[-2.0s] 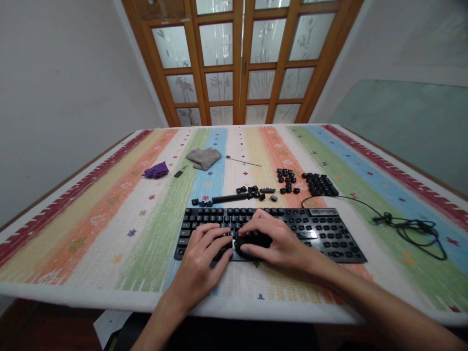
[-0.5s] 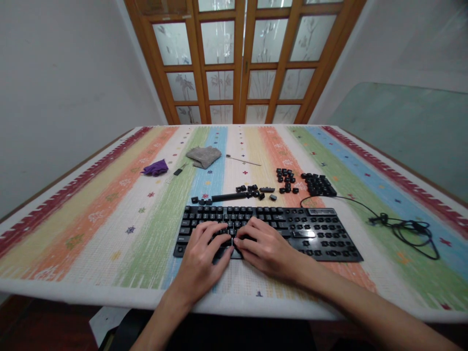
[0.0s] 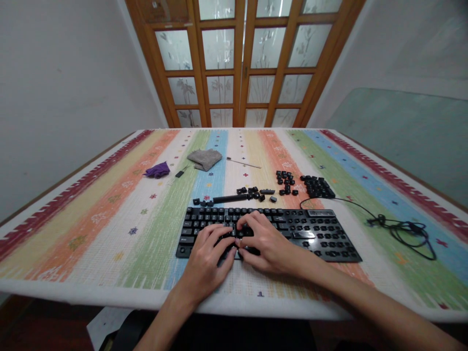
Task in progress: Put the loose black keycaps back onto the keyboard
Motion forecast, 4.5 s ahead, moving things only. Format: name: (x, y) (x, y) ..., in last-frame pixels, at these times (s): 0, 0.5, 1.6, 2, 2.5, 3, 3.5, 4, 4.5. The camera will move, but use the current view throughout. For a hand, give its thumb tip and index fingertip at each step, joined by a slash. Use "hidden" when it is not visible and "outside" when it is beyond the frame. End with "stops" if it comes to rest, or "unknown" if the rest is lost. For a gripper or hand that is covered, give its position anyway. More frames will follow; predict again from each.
small black keycap: (239, 191) (238, 190) (238, 207) (247, 236) (251, 239) stops
left hand: (232, 248)/(238, 242) (234, 245)/(239, 241) (231, 241)/(236, 230) (242, 244)/(246, 232) (243, 244)/(246, 238) (241, 244)/(246, 238) (237, 244)/(246, 239) (238, 244)/(246, 239) (241, 246)/(248, 239)
right hand: (240, 251)/(239, 252) (239, 191)/(240, 194) (242, 209)/(240, 203) (250, 241)/(247, 233) (255, 244)/(250, 237) (252, 248)/(246, 239) (250, 247)/(246, 242) (249, 244)/(247, 243) (248, 245)/(244, 241)

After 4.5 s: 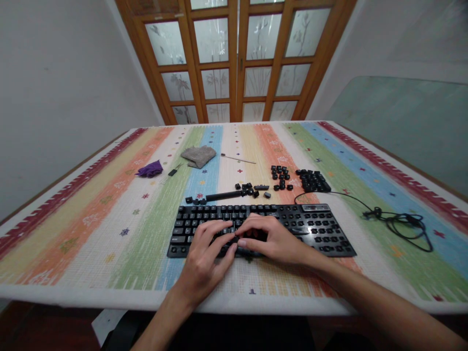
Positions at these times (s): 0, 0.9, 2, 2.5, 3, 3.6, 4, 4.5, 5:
small black keycap: (238, 186) (238, 186) (238, 186) (238, 186) (238, 186) (236, 186) (235, 185) (241, 198) (247, 228)
left hand: (231, 245)/(238, 238) (228, 244)/(233, 236) (234, 242)/(239, 235) (234, 243)/(241, 237) (239, 250)/(244, 240) (242, 256)/(246, 236) (240, 259)/(246, 236) (236, 261)/(244, 240) (237, 263)/(244, 243)
right hand: (238, 243)/(234, 239) (241, 243)/(235, 244) (242, 242)/(237, 240) (242, 242)/(238, 243) (240, 244)/(241, 248) (239, 189)/(237, 192) (238, 186)/(234, 187) (245, 201)/(240, 194) (253, 228)/(249, 224)

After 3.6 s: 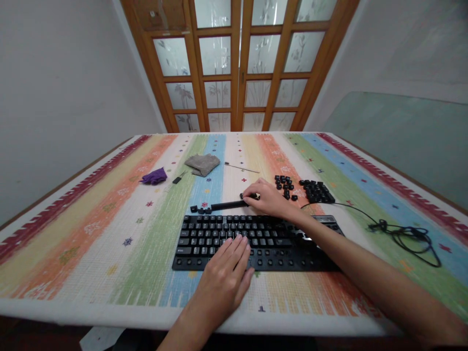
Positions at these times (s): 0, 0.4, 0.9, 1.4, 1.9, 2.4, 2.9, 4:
small black keycap: (242, 196) (241, 195) (250, 209) (257, 240) (253, 252) stops
left hand: (250, 269)/(254, 248) (248, 272)/(254, 248) (244, 275)/(252, 253) (245, 276)/(253, 256) (245, 281)/(254, 263) stops
right hand: (246, 198)/(243, 201) (243, 195)/(239, 197) (254, 212)/(248, 204) (262, 240)/(257, 236) (260, 259)/(253, 261) stops

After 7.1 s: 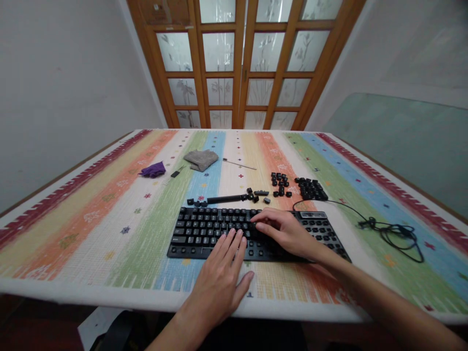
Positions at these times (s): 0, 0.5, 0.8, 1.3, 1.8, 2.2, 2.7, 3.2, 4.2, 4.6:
small black keycap: (252, 225) (250, 240) (250, 240) (250, 239) (251, 240) (250, 240) (250, 240) (249, 240) hidden hidden
left hand: (250, 272)/(249, 240) (249, 271)/(249, 240) (245, 268)/(248, 241) (242, 265)/(248, 240) (242, 265)/(248, 242) (242, 265)/(249, 242) (242, 265)/(249, 242) (242, 264)/(248, 241) (240, 264)/(249, 241) (252, 266)/(258, 242)
right hand: (256, 224)/(251, 224) (253, 246)/(250, 244) (253, 248)/(251, 245) (254, 246)/(250, 242) (256, 246)/(252, 241) (254, 247)/(251, 244) (255, 245)/(251, 239) (253, 245)/(250, 240) (246, 256)/(250, 255) (262, 210)/(264, 218)

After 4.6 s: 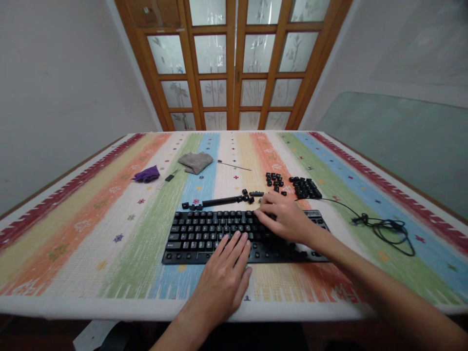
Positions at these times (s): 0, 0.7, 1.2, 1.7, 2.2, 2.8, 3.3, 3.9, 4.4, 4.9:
small black keycap: (244, 192) (244, 192) (254, 208) (262, 231) (257, 245) (256, 245) (255, 245) (256, 244) (256, 244) hidden
left hand: (248, 269)/(253, 245) (248, 267)/(254, 244) (247, 270)/(255, 247) (248, 268)/(256, 247) (244, 272)/(254, 253) (245, 273)/(254, 254) (243, 271)/(251, 253) (244, 270)/(253, 249) (245, 269)/(255, 247) (254, 276)/(264, 251)
right hand: (257, 212)/(259, 220) (247, 191)/(245, 193) (257, 208)/(257, 203) (268, 233)/(268, 227) (261, 250)/(258, 253) (261, 248)/(255, 251) (260, 248)/(254, 252) (258, 249)/(256, 252) (263, 233)/(261, 237) (257, 195)/(256, 199)

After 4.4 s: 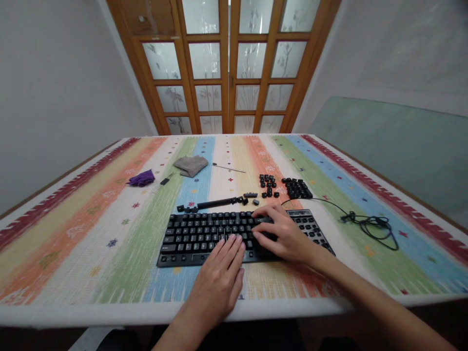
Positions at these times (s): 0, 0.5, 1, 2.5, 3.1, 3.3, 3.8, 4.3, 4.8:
long black shift keycap: (250, 195) (250, 195) (249, 191) (265, 242) (265, 243) (266, 242) (264, 243) stops
left hand: (239, 269)/(248, 247) (248, 275)/(257, 250) (253, 275)/(257, 247) (255, 275)/(245, 236) (253, 274)/(246, 236) (255, 275)/(252, 240) (267, 279)/(264, 245) (258, 278)/(254, 242) (173, 211)/(174, 205)
right hand: (256, 233)/(254, 236) (250, 196)/(249, 201) (250, 193)/(246, 194) (268, 242)/(258, 227) (268, 246)/(257, 239) (270, 247)/(255, 241) (268, 264)/(256, 247) (266, 255)/(256, 248) (257, 246)/(252, 247)

